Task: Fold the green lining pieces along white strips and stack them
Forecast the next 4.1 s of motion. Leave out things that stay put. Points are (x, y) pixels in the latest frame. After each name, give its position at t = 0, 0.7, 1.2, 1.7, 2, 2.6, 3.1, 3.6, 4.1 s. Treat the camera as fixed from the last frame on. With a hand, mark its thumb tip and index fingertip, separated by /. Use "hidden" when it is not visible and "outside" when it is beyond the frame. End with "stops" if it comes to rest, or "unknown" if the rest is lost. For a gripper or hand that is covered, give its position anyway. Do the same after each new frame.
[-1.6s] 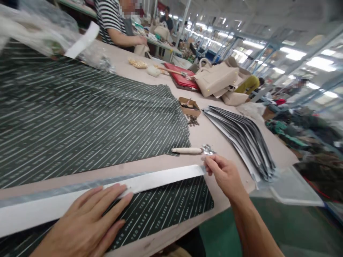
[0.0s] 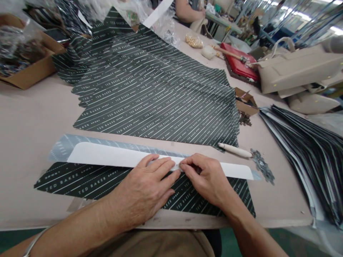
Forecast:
white-handled hand tool: (236, 151) (236, 151) (236, 151) (264, 143) (219, 164) (207, 166) (211, 164) (186, 147) (160, 152)
left hand: (174, 188)/(181, 174) (174, 188)/(180, 174) (176, 184)/(183, 172) (175, 184)/(185, 172) (176, 186)/(184, 172) (177, 187)/(182, 170) (175, 185)/(181, 172) (175, 186)/(177, 178) (168, 182)/(178, 174)
right hand: (184, 165)/(180, 169) (182, 165)/(179, 164) (201, 158)/(192, 153) (269, 144)/(267, 138) (271, 144)/(248, 165) (241, 136)/(229, 163) (215, 141)/(217, 169) (161, 133)/(187, 159) (133, 146)/(160, 163)

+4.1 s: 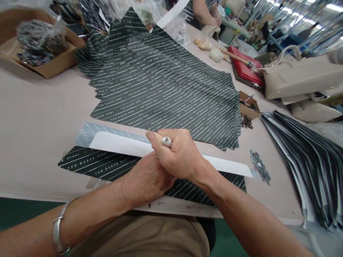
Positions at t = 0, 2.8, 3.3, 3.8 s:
green lining piece with white strip: (161, 168) outside outside outside
white-handled hand tool: (167, 145) (216, 154) stops
right hand: (149, 135)/(171, 151) outside (340, 146)/outside (254, 133)/(255, 131)

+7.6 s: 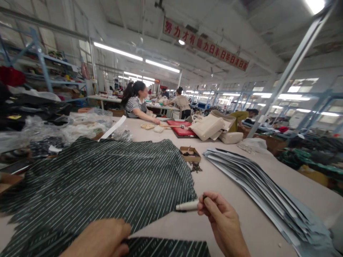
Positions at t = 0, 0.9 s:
white-handled hand tool: (192, 206) (181, 205)
green striped lining piece: (115, 248) outside
left hand: (121, 240)/(123, 245) (137, 250)/(133, 256)
right hand: (204, 196)/(201, 194) (151, 251)/(151, 255)

